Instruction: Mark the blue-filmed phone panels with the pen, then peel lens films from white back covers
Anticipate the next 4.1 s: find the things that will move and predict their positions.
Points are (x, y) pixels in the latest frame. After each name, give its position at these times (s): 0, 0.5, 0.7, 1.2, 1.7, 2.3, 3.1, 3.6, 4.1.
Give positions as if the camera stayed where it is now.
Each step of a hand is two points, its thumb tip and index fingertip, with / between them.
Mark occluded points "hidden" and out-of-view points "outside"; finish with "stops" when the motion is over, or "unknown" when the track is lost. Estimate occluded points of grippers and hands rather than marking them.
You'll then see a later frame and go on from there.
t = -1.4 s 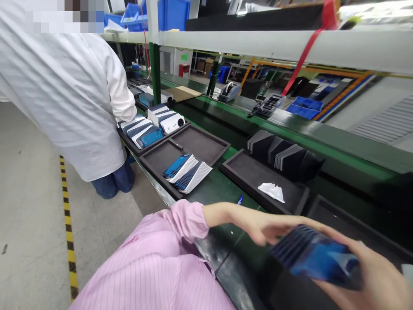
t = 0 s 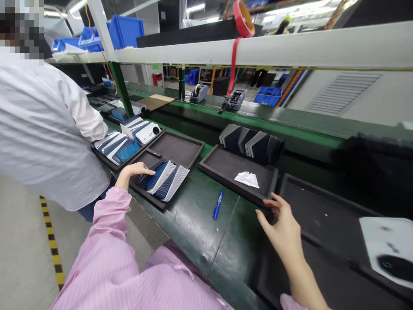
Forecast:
stack of white back covers: (388, 250) (388, 250) (388, 250) (388, 250) (390, 236) (389, 235) (391, 235) (386, 232) (381, 232)
left hand: (159, 174)/(145, 173) (163, 171)/(151, 173) (164, 170)/(152, 172) (188, 169)/(181, 164) (273, 249)/(276, 246) (265, 244)/(269, 248) (264, 245)/(269, 251) (269, 247)/(271, 252) (263, 246)/(268, 250)
right hand: (257, 208)/(269, 194) (257, 209)/(265, 195) (257, 210)/(264, 195) (331, 218)/(339, 217) (405, 248)/outside (410, 251)/outside outside (390, 237)/(407, 243) (398, 239)/outside

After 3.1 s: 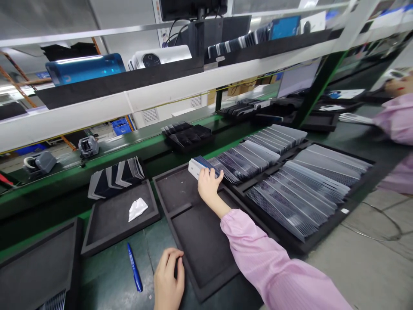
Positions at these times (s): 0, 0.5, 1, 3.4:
stack of white back covers: (201, 169) (200, 169) (200, 170) (156, 220)
left hand: (177, 259)/(183, 256) (178, 258)/(183, 256) (178, 260)/(182, 256) (118, 256)/(101, 205)

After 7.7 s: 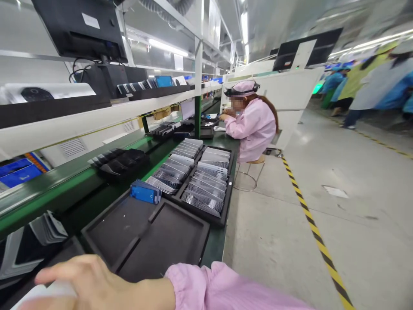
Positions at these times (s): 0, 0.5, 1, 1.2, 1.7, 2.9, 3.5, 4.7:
stack of white back covers: (45, 296) outside outside outside outside outside outside outside
clear lens film: hidden hidden hidden outside (114, 228) (110, 227) stops
right hand: outside outside (73, 292)/(74, 301) (75, 296)/outside (111, 225)/(117, 227) (105, 223)/(118, 228) (102, 225)/(117, 224) (103, 224)/(116, 224)

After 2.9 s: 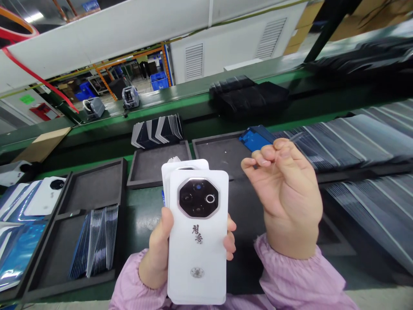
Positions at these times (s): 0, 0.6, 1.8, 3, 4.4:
stack of white back covers: (197, 234) (199, 234) (198, 236) (204, 219) (189, 200)
clear lens film: (272, 153) (270, 153) (266, 154) (225, 183) (190, 176)
left hand: (162, 205)/(218, 211) (164, 207)/(226, 218) (162, 207)/(221, 210) (198, 183)/(226, 198) (186, 189)/(196, 178)
right hand: (279, 145)/(276, 160) (274, 146)/(274, 155) (268, 145)/(268, 154) (232, 174)/(232, 175) (201, 171)/(220, 139)

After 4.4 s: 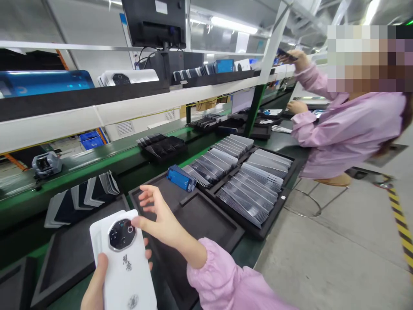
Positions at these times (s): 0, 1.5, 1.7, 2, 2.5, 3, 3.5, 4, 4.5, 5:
stack of white back covers: (124, 265) (126, 272) (131, 273) (129, 279) (106, 307) (105, 307) outside outside outside outside
clear lens film: hidden (120, 242) (130, 245) (117, 247) (163, 196) (158, 202) stops
left hand: (116, 253)/(132, 234) (131, 275)/(134, 247) (135, 276)/(134, 249) (132, 277)/(132, 256) (109, 301)/(124, 249) outside/(123, 252) outside/(124, 256) outside/(123, 257) outside/(123, 257) outside/(127, 256)
right hand: (125, 225)/(137, 190) (122, 237)/(109, 222) (128, 236)/(115, 240) (130, 242)/(127, 257) (158, 190)/(167, 192) (152, 195)/(163, 194) (152, 195)/(162, 194) stops

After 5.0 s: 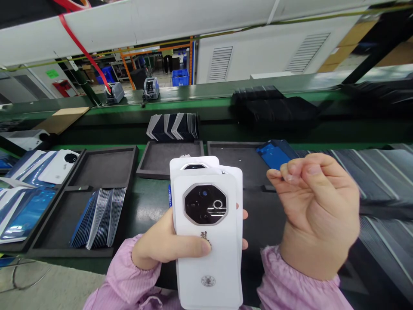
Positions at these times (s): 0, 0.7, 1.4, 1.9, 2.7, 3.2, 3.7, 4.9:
stack of white back covers: (207, 235) (207, 237) (205, 219) (220, 224) (214, 230) (169, 217) (182, 206) (193, 216)
single white back cover: hidden hidden hidden (255, 243) (262, 223) stops
clear lens film: (296, 172) (293, 172) (292, 153) (249, 168) (326, 180) (260, 157) (272, 182) (258, 174)
left hand: (217, 254)/(234, 205) (216, 255)/(237, 207) (212, 224)/(224, 185) (228, 233)/(238, 204) (222, 226)/(237, 197) (120, 184)/(193, 166) (144, 168)/(197, 167) (152, 179)/(207, 170)
right hand: (302, 161)/(304, 170) (299, 162)/(299, 169) (288, 164)/(293, 163) (257, 179)/(254, 177) (358, 191)/(353, 182) (265, 169)/(302, 153) (272, 186)/(328, 175) (268, 177)/(306, 165)

